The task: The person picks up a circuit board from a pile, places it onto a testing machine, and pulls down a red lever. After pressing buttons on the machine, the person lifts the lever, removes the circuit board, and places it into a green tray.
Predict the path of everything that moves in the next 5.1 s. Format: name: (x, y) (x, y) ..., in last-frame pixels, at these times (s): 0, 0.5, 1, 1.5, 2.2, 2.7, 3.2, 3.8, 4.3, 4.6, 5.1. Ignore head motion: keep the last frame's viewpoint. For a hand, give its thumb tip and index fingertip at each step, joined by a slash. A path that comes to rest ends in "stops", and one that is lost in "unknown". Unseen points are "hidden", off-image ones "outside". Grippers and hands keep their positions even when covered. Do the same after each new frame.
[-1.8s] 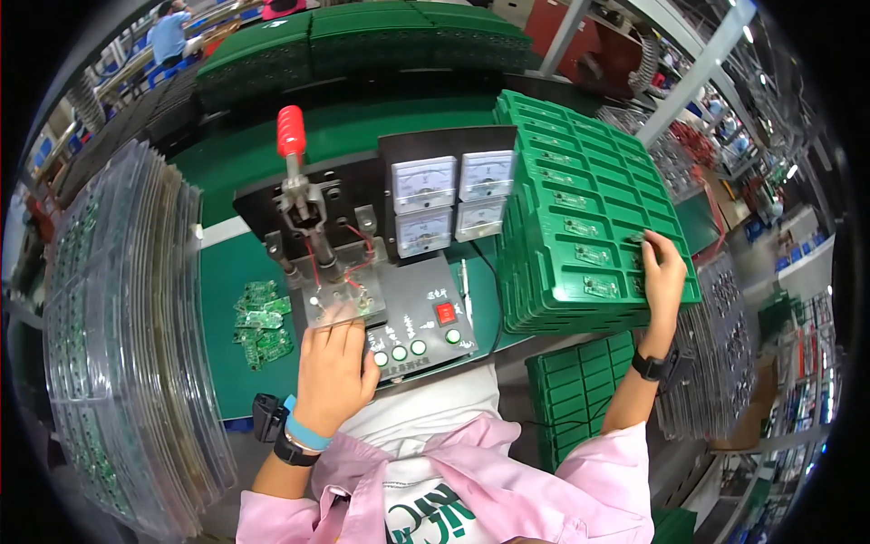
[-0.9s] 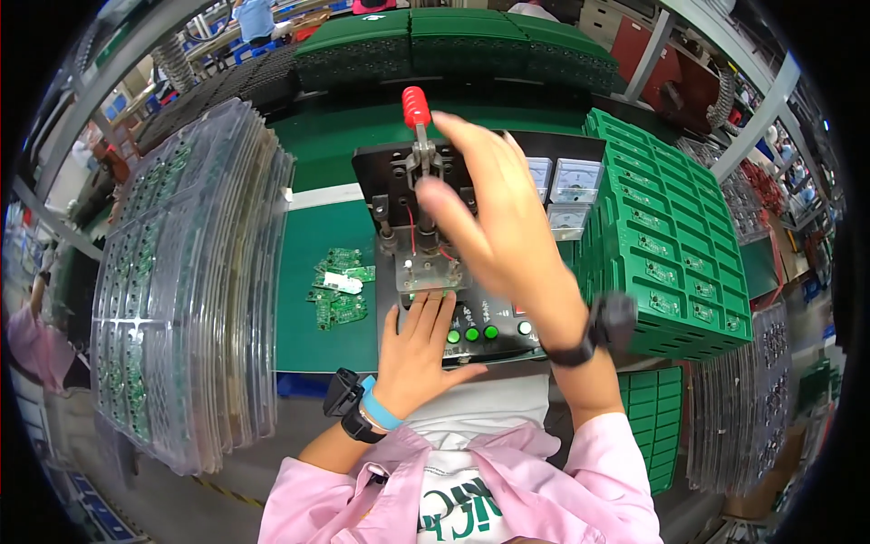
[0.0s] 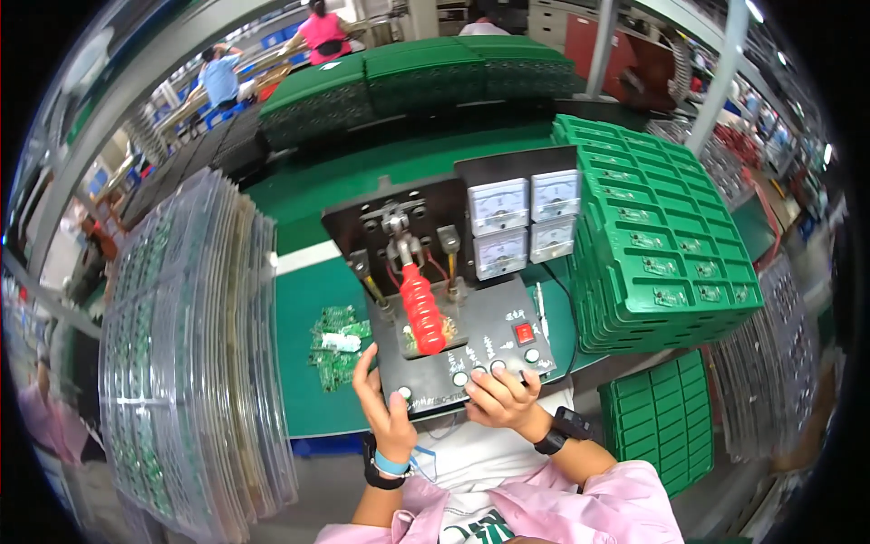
red-handled toggle lever: (423, 311) (410, 303) (366, 117) (373, 154) (373, 154) (373, 154) (373, 154) (373, 154) (416, 305) (400, 251) (374, 153)
small green circuit board: (427, 335) (427, 335) (427, 335) (424, 334) (681, 223) stops
small green circuit board: hidden hidden hidden (325, 366) (415, 328) (421, 332) (430, 334) stops
left hand: (396, 389)/(368, 350) (401, 383)/(374, 353) (399, 377)/(376, 349) (333, 373)/(318, 365) (404, 355)/(424, 332) (448, 376)/(437, 333) (402, 387)/(384, 356) (399, 383)/(373, 360) (402, 383)/(387, 365) (404, 381)/(392, 361) (350, 384)/(347, 370)
right hand: (468, 401)/(464, 384) (424, 372)/(421, 325) (353, 253)/(327, 173) (450, 353)/(440, 333) (687, 223)/(683, 223) (406, 228)/(415, 157) (478, 395)/(472, 371) (465, 403)/(460, 376) (409, 357)/(409, 337) (350, 202)/(343, 133) (448, 358)/(438, 338)

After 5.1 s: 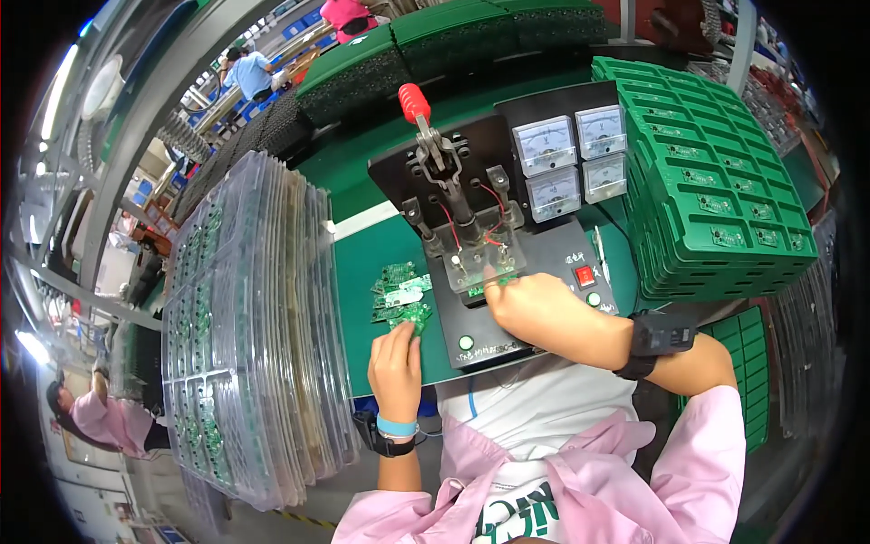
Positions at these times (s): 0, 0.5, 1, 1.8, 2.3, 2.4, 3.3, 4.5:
red-handled toggle lever: (413, 105) (413, 105) (413, 105) (413, 105) (413, 105) (413, 105) (483, 250) (412, 105)
small green circuit board: (487, 287) (632, 130) (676, 134) (727, 143) stops
small green circuit board: (412, 321) (478, 284) (489, 278) (496, 278) (496, 278) (496, 278) hidden (525, 303)
left hand: (412, 340)/(409, 326) (474, 307)/(491, 285) (538, 335)/(506, 274) (456, 336)/(434, 305) (464, 341)/(417, 317) (466, 340)/(416, 320) (471, 340)/(433, 318) (408, 301)/(401, 289)
right hand: (509, 307)/(498, 287) (655, 148)/(647, 136) (667, 107)/(651, 89) (527, 352)/(524, 339) (527, 351)/(528, 334) (523, 351)/(521, 322) (472, 336)/(441, 298) (540, 309)/(531, 297)

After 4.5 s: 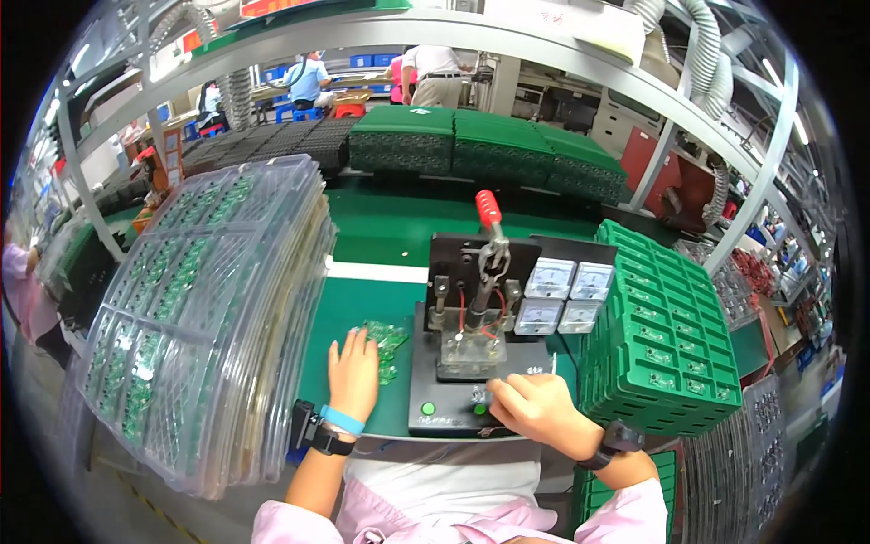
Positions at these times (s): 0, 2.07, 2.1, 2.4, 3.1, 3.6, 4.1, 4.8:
red-handled toggle lever: (488, 209) (488, 209) (488, 209) (488, 209) (479, 205) (486, 186) (491, 335) (491, 335)
small green circuit board: (370, 335) (434, 386) (439, 383) (454, 365) stops
left hand: (372, 358)/(370, 344) (421, 398)/(434, 384) (427, 400)/(441, 383) (450, 389)/(465, 369) (495, 417)/(484, 369) (466, 420)/(467, 418) (423, 399)/(411, 367) (422, 403)/(419, 381)
right hand: (497, 400)/(495, 388) (703, 278)/(702, 270) (703, 273)/(701, 262) (666, 218)/(666, 201) (468, 198)/(465, 190) (471, 200)/(481, 161) (480, 437)/(484, 416) (472, 440)/(479, 419)

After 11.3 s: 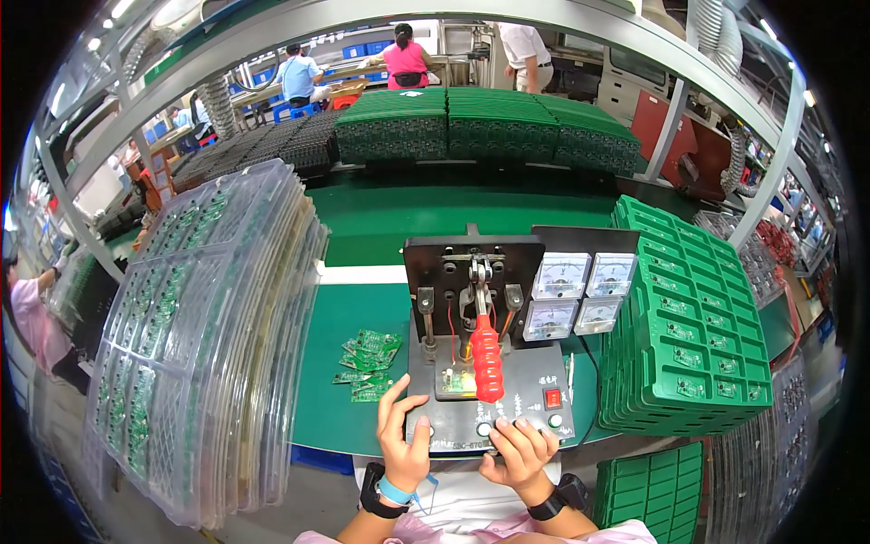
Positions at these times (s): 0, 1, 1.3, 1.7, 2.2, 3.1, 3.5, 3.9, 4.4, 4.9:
red-handled toggle lever: (487, 360) (487, 360) (491, 351) (493, 355) (471, 203) stops
small green circuit board: (461, 382) (461, 382) (461, 382) (461, 382) (461, 382) (613, 400) (724, 301) (724, 272) (725, 269) hidden
small green circuit board: hidden hidden hidden hidden hidden (388, 341) (382, 337) (360, 387) (366, 395) (357, 395)
left hand: (424, 420)/(425, 402) (425, 419)/(419, 397) (428, 418)/(426, 397) (432, 418)/(428, 397) (432, 414)/(422, 389) (388, 349)/(381, 334) (379, 351)/(380, 337) (352, 399)/(351, 391) (355, 407)/(353, 398) (352, 407)/(347, 396)
right hand: (483, 453)/(490, 432) (484, 447)/(488, 427) (480, 417)/(474, 380) (469, 411)/(440, 379) (482, 410)/(491, 384) (628, 403)/(623, 393) (725, 308)/(723, 297) (724, 272)/(729, 264) (724, 272)/(735, 257) (709, 271)/(722, 257)

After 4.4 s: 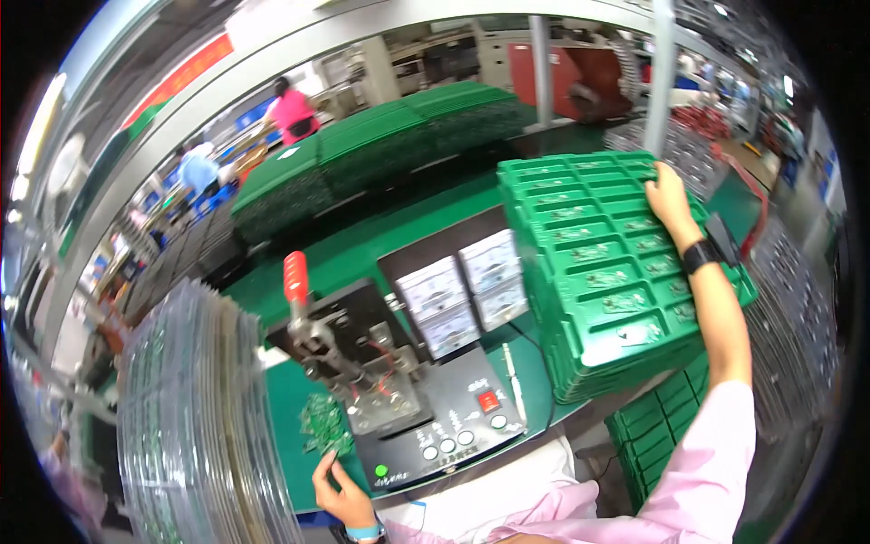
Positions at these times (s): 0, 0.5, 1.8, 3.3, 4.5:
red-handled toggle lever: (296, 277) (296, 277) (296, 277) (296, 277) (259, 277)
small green circuit board: (337, 450) (328, 454) (334, 453) (391, 423) (402, 413)
left hand: (333, 464)/(329, 457) (329, 466)/(321, 457) (335, 468)/(328, 459) (438, 447)/(410, 417) (410, 469)/(406, 460)
right hand: (651, 181)/(656, 162) (633, 189)/(643, 167) (622, 156)/(619, 148) (609, 174)/(614, 175) (286, 337)/(307, 251)

